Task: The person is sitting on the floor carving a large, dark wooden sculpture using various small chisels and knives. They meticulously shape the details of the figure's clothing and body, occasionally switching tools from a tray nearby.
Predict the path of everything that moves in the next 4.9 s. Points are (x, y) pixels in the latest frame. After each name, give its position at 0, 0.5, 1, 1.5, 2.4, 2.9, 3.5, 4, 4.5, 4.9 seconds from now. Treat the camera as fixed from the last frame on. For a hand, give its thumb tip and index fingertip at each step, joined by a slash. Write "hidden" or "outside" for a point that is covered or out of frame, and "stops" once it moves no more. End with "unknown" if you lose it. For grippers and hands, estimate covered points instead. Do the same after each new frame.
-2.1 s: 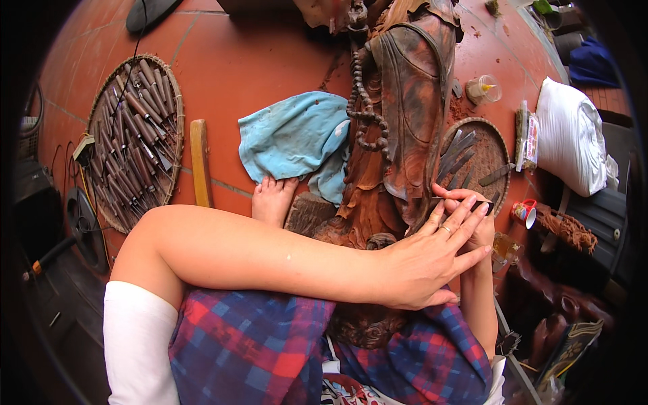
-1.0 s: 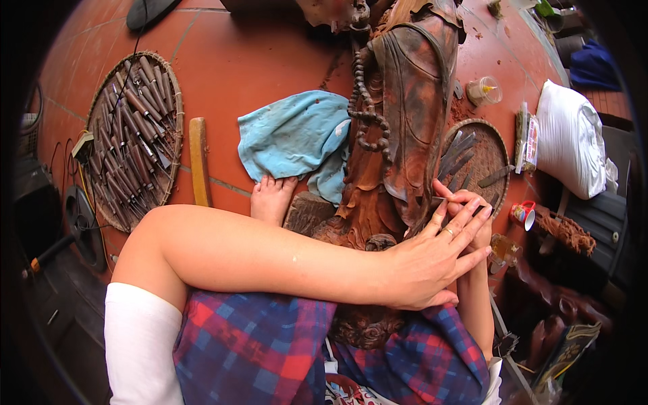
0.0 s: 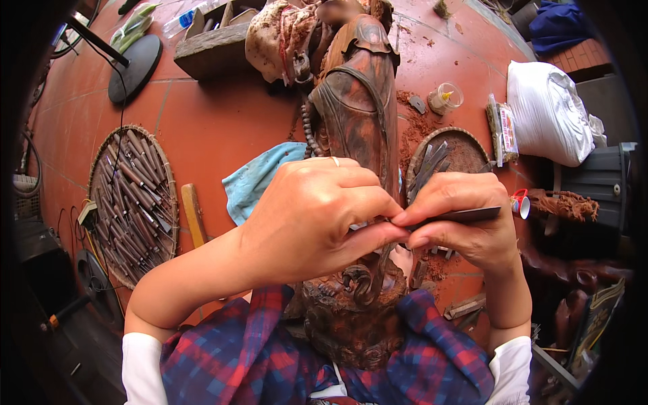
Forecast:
short flat steel scraper blade: (454, 217) (373, 196) hidden hidden hidden hidden hidden hidden hidden hidden
left hand: (386, 231)/(396, 201) (364, 213)/(349, 210) (375, 212)/(360, 160) (369, 218)/(342, 150) (366, 212)/(343, 148) (371, 212)/(332, 132) (372, 215)/(333, 131) (365, 208)/(330, 143) (367, 217)/(339, 158) (364, 218)/(341, 157)
right hand: (410, 237)/(404, 217) (349, 122)/(328, 146) (303, 203)/(318, 218) (291, 184)/(327, 206) (319, 171)/(325, 198) (292, 195)/(323, 208) (291, 187)/(324, 208) (293, 218)/(346, 214) (288, 218)/(338, 221) (295, 225)/(348, 214)

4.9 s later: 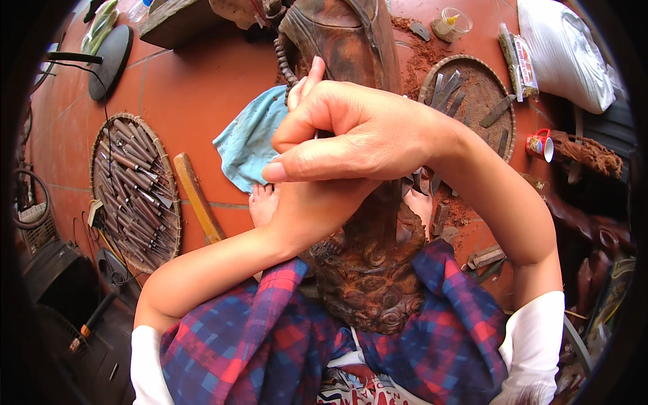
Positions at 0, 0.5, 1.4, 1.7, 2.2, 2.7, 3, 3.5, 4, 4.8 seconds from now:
left hand: (367, 157)/(328, 85) (370, 162)/(328, 86) (384, 161)/(337, 79) (390, 167)/(350, 90) (382, 161)/(342, 88) (391, 158)/(356, 94) (389, 157)/(361, 106) (399, 165)/(385, 138) (379, 174)/(338, 77) (391, 146)/(370, 111)
right hand: (267, 177)/(338, 153) (263, 186)/(331, 159) (260, 175)/(333, 154) (265, 173)/(338, 153) (273, 165)/(339, 155) (284, 152)/(351, 154) (292, 142)/(339, 158) (317, 136)/(366, 145) (261, 155)/(339, 155) (291, 153)/(361, 134)

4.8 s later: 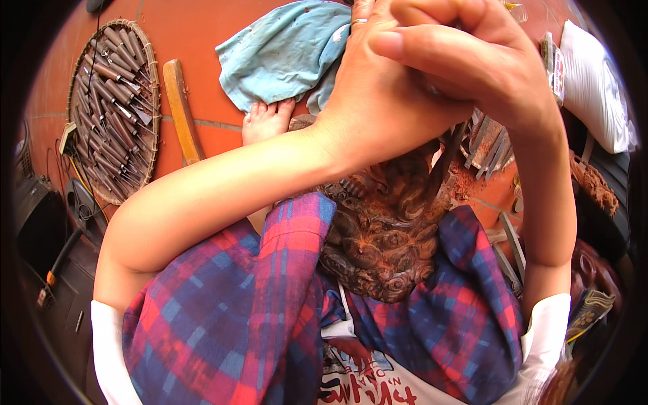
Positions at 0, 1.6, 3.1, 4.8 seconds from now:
left hand: (459, 88)/(447, 42) (444, 90)/(444, 0) (417, 88)/outside (444, 96)/(429, 1)
right hand: (379, 34)/(467, 52) (386, 54)/(440, 69) (353, 60)/(410, 72) (355, 49)/(439, 60)

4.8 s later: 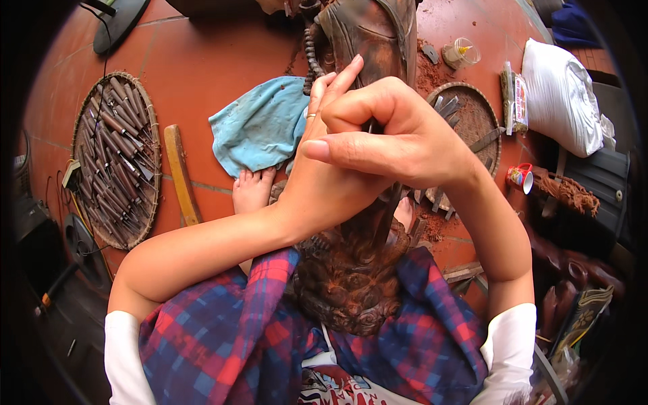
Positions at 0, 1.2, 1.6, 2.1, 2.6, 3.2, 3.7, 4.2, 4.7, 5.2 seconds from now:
left hand: (389, 160)/(370, 83) (380, 148)/(364, 106) (375, 146)/(359, 91) (382, 148)/(366, 85) (380, 151)/(359, 64) (378, 153)/(366, 63) (368, 144)/(357, 63) (387, 155)/(362, 73) (369, 151)/(355, 76) (367, 149)/(350, 60)
right hand: (299, 153)/(363, 145) (301, 121)/(328, 138) (304, 106)/(350, 133) (308, 97)/(366, 130) (298, 134)/(370, 132) (303, 136)/(367, 135) (302, 131)/(367, 136) (310, 130)/(338, 147) (290, 143)/(361, 134) (290, 133)/(364, 124)

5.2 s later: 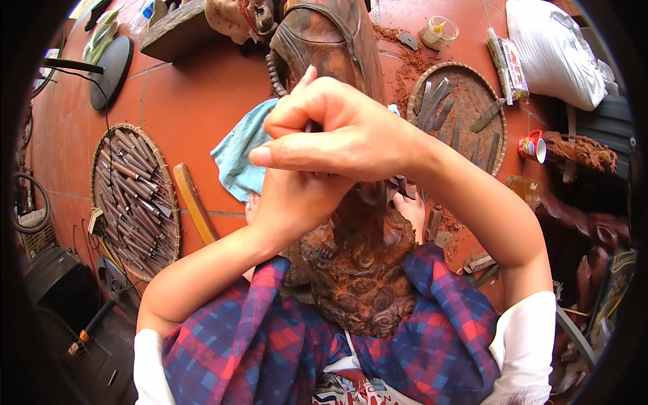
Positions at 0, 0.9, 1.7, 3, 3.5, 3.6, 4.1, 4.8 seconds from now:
short flat steel scraper blade: hidden hidden (540, 134) (482, 198) (460, 162) stops
long pointed steel carving blade: (492, 154) (492, 154) (492, 154) (492, 154) (492, 154) (492, 154) (537, 169) (561, 162)
left hand: (349, 156)/(309, 77) (352, 160)/(305, 77) (229, 210)/(227, 172) (280, 266)/(288, 251) (285, 257)/(292, 243) (283, 252)/(291, 239) (287, 252)/(289, 240) (322, 249)/(333, 222)
right hand: (255, 164)/(324, 138) (257, 166)/(324, 145) (545, 126)/(518, 98) (480, 180)/(480, 173) (460, 150)/(468, 149) (457, 148)/(464, 147) (486, 170)/(486, 173) (546, 180)/(529, 139)

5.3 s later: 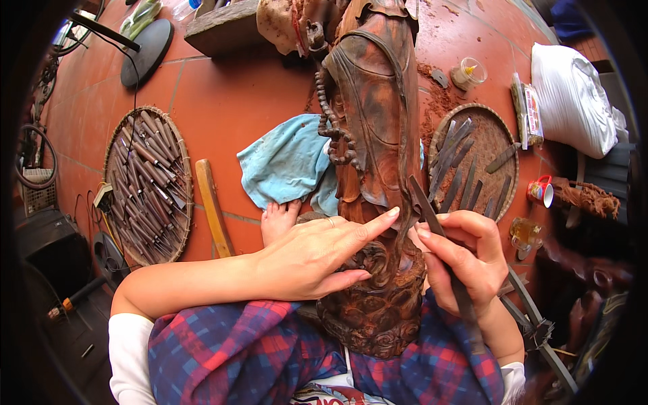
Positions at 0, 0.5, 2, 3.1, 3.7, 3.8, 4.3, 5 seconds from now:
long pointed steel carving blade: (449, 265) (414, 260) (422, 264) (429, 270) (436, 275) (438, 280) (428, 279) (424, 273)
left hand: (362, 278)/(393, 210) (363, 267)/(394, 200) (364, 270)/(402, 209) (359, 275)/(402, 219) (356, 284)/(402, 234) (355, 284)/(399, 236) (357, 280)/(397, 229) (358, 276)/(399, 220)
right hand: (426, 249)/(424, 231) (396, 234)/(414, 249) (402, 226)/(417, 238) (403, 235)/(419, 248) (406, 252)/(427, 257) (408, 256)/(427, 260) (401, 245)/(417, 255) (404, 240)/(416, 244)

